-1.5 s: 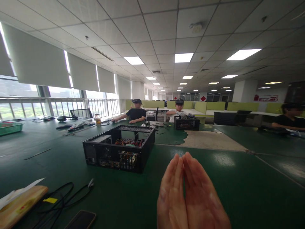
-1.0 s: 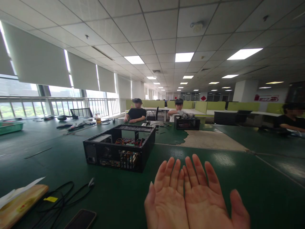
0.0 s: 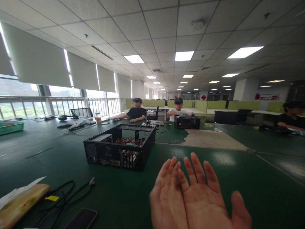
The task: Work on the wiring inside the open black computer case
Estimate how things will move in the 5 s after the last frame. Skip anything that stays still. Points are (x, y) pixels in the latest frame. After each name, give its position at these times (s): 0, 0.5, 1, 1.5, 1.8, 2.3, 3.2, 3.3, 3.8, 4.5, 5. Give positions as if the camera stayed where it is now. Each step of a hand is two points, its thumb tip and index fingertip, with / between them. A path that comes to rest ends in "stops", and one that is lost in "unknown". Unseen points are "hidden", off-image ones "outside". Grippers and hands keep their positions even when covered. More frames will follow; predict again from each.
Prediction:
left hand: (157, 176)/(167, 162) (172, 171)/(182, 173) (173, 171)/(177, 172) (173, 171)/(179, 169) (174, 170)/(181, 169) (175, 170)/(181, 170) (175, 171)/(179, 171) (175, 171)/(179, 170) (175, 169)/(179, 167) (175, 172)/(179, 171) (175, 172)/(177, 173)
right hand: (238, 193)/(209, 165) (246, 205)/(207, 163) (235, 205)/(203, 167) (233, 208)/(202, 169) (234, 210)/(202, 169) (235, 209)/(202, 170) (235, 206)/(202, 169) (232, 204)/(201, 168) (235, 204)/(201, 168) (230, 200)/(199, 167) (230, 201)/(199, 168)

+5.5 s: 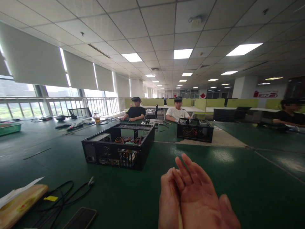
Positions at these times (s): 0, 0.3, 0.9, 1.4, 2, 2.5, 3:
left hand: (173, 170)/(175, 171) (174, 169)/(178, 170) (174, 171)/(176, 177) (173, 170)/(176, 169) (173, 172)/(180, 168) (173, 173)/(179, 169) (177, 176)/(178, 172)

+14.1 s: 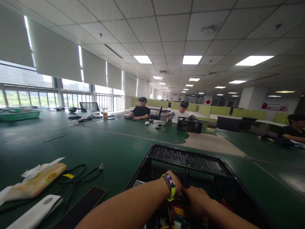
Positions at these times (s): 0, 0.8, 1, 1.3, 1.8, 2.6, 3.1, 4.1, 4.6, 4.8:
bundle of multicolored power wires: (175, 205) (175, 206) (175, 206) (175, 206) (175, 206) (176, 212) (176, 210) (175, 208) (174, 206) (173, 206)
right hand: (191, 213)/(187, 201) (191, 212)/(188, 203) (191, 212)/(188, 202) (192, 209)/(188, 200) (193, 209)/(188, 201) (193, 191)/(192, 187) (192, 145)/(198, 148) (190, 206)/(187, 197) stops

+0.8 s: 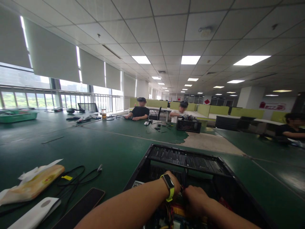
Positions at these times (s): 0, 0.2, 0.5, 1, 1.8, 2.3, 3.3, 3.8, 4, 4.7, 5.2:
bundle of multicolored power wires: (174, 205) (174, 206) (174, 206) (174, 206) (175, 212) (175, 210) (174, 208) (173, 206) stops
right hand: (190, 211)/(187, 203) (190, 211)/(187, 202) (191, 209)/(187, 200) (192, 208)/(188, 200) (191, 190)/(190, 187) (190, 145)/(197, 148) (189, 205)/(186, 196) (190, 206)/(187, 197) (191, 205)/(187, 198) (188, 205)/(186, 199) (187, 207)/(186, 200)

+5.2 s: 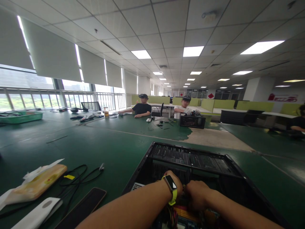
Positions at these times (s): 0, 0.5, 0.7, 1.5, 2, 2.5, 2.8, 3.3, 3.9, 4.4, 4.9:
left hand: (177, 206)/(178, 192) (178, 206)/(178, 192) (175, 206)/(177, 192) (176, 206)/(177, 192) (176, 204)/(177, 192) (174, 203)/(178, 192) (174, 205)/(177, 192) (176, 198)/(174, 190) (174, 202)/(174, 191) stops
right hand: (192, 209)/(191, 200) (193, 210)/(190, 202) (193, 210)/(190, 202) (192, 210)/(191, 202) (193, 211)/(191, 202) (193, 211)/(191, 201) (192, 209)/(191, 201) (191, 209)/(190, 201) (194, 212)/(192, 201) (196, 213)/(192, 201) (199, 213)/(194, 204)

